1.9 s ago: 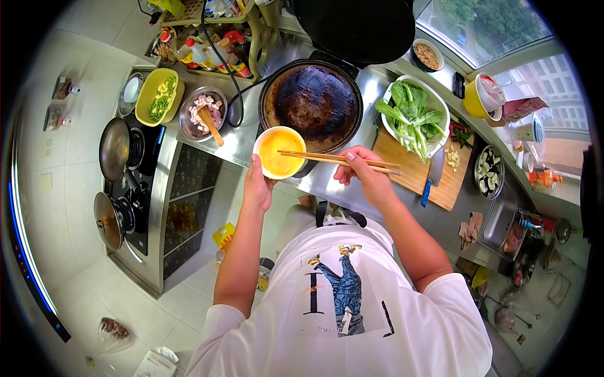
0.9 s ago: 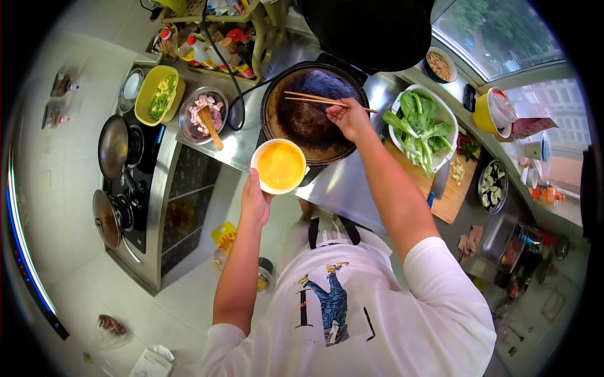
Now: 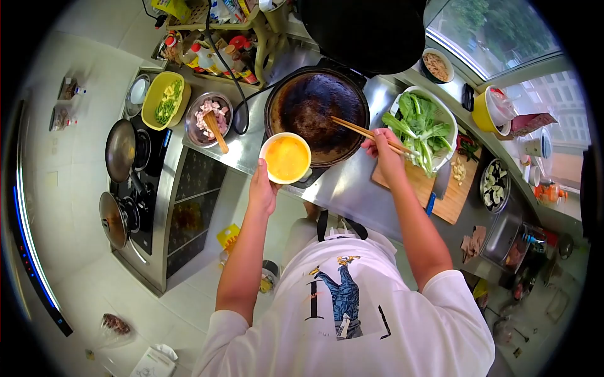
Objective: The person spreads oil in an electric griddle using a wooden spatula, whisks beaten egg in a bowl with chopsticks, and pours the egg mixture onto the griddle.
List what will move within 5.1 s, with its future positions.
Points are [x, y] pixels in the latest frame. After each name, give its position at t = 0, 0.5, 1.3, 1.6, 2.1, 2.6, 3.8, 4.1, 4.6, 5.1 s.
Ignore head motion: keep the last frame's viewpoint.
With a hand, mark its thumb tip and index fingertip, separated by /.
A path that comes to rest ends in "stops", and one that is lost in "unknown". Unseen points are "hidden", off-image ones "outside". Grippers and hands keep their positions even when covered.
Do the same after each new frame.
small white bowl: [286, 157] [294, 153] [292, 142] [286, 129] [281, 119] [278, 109] [306, 94] [307, 95] [303, 94] [298, 97]
pair of wooden chopsticks: [374, 137] [343, 165] [378, 159] [393, 153] [394, 144] [394, 140] [370, 146] stops
left hand: [259, 160]/[273, 155] [267, 154]/[281, 150] [269, 140]/[278, 139] [268, 125]/[275, 127] [265, 116]/[271, 118] [267, 103]/[260, 105] [313, 107]/[299, 81] [313, 107]/[298, 82] [308, 106]/[293, 82] [308, 105]/[289, 83]
right hand: [377, 130]/[370, 135] [353, 160]/[344, 161] [395, 155]/[382, 158] [410, 151]/[396, 152] [410, 142]/[398, 144] [408, 137]/[396, 140] [373, 141]/[367, 146] stops

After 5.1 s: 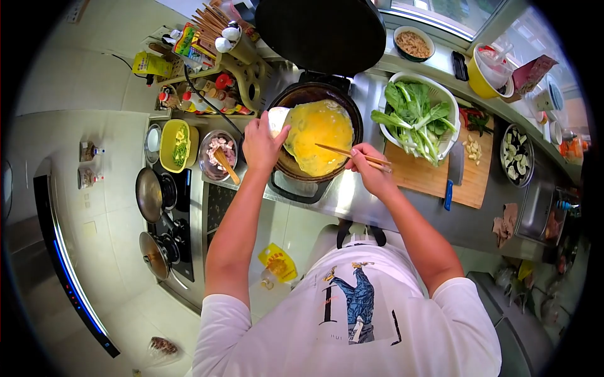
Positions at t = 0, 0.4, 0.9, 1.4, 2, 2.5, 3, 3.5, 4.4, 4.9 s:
small white bowl: [277, 123] [277, 132] [279, 135] [281, 128] [281, 130] [271, 127] [269, 129] [271, 128] [283, 130] [280, 130]
pair of wooden chopsticks: [354, 156] [350, 155] [335, 153] [331, 156] [313, 162] [310, 151] [292, 170] [292, 168] [301, 171] [308, 175]
left hand: [288, 128]/[265, 112] [283, 119]/[263, 119] [290, 121]/[266, 121] [299, 123]/[272, 117] [299, 131]/[272, 123] [286, 117]/[262, 117] [282, 119]/[261, 118] [287, 123]/[264, 122] [301, 129]/[276, 123] [296, 127]/[272, 122]
right hand: [354, 151]/[351, 156] [351, 151]/[348, 156] [334, 150]/[331, 155] [329, 151]/[326, 157] [311, 157]/[309, 163] [309, 141]/[302, 148] [292, 164]/[293, 167] [288, 165]/[291, 168] [297, 167]/[301, 171] [307, 172]/[307, 177]

